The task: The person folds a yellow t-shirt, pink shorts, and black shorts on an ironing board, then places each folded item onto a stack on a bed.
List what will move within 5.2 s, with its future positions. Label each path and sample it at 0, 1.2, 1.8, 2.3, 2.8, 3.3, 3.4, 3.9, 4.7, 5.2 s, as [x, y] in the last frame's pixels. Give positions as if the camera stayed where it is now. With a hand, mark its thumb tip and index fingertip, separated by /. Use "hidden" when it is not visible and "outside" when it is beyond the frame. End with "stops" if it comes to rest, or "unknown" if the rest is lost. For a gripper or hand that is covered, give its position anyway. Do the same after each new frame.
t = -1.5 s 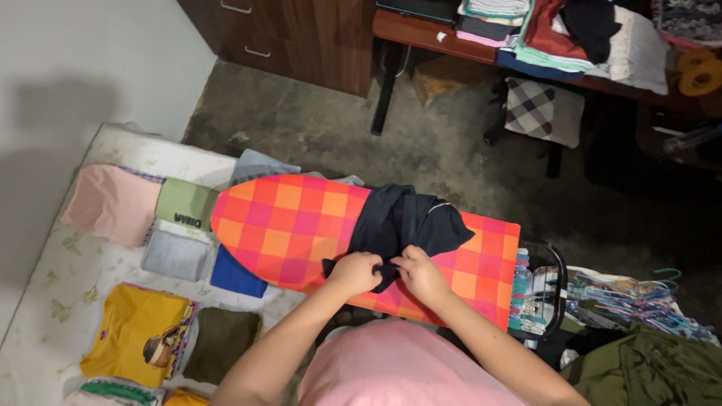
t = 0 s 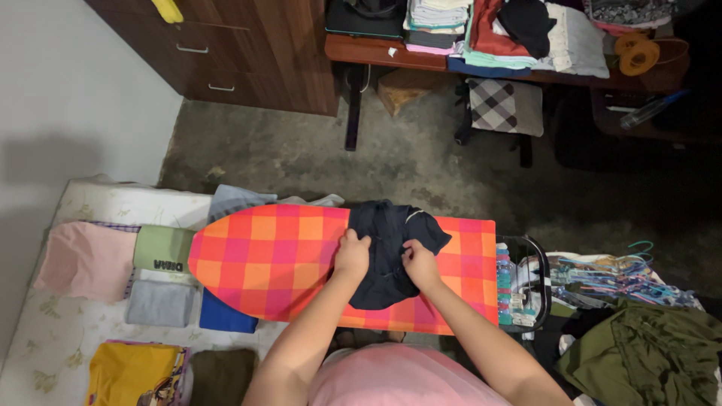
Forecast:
black shorts: [389, 250] [399, 235] [425, 189] [394, 252] [423, 224] [421, 255] [421, 269] [445, 225] [446, 248] [435, 218]
left hand: [363, 247]/[366, 244] [301, 219]/[308, 210] [318, 198]/[308, 202] [309, 300]/[307, 298] [311, 245]/[288, 244] [318, 177]/[330, 172] [388, 210]/[400, 199] [440, 274]/[451, 266] [368, 221]/[384, 207] [350, 233]/[377, 224]
right hand: [405, 252]/[407, 246] [493, 222]/[492, 204] [540, 228]/[543, 225] [470, 312]/[470, 300] [553, 246]/[567, 252] [559, 198]/[563, 198] [504, 215]/[509, 212] [453, 258]/[456, 218] [496, 237]/[510, 224] [475, 285]/[476, 266]

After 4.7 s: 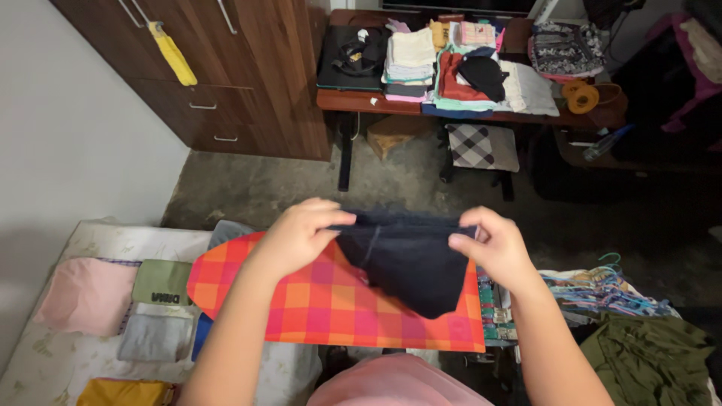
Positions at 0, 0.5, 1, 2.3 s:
black shorts: [408, 257] [402, 233] [370, 274] [366, 256]
left hand: [336, 234]/[349, 220] [324, 251]/[348, 241] [353, 348]/[356, 311] [296, 240]/[287, 215]
right hand: [455, 247]/[466, 234] [443, 296]/[443, 277] [359, 336]/[355, 320] [463, 277]/[459, 255]

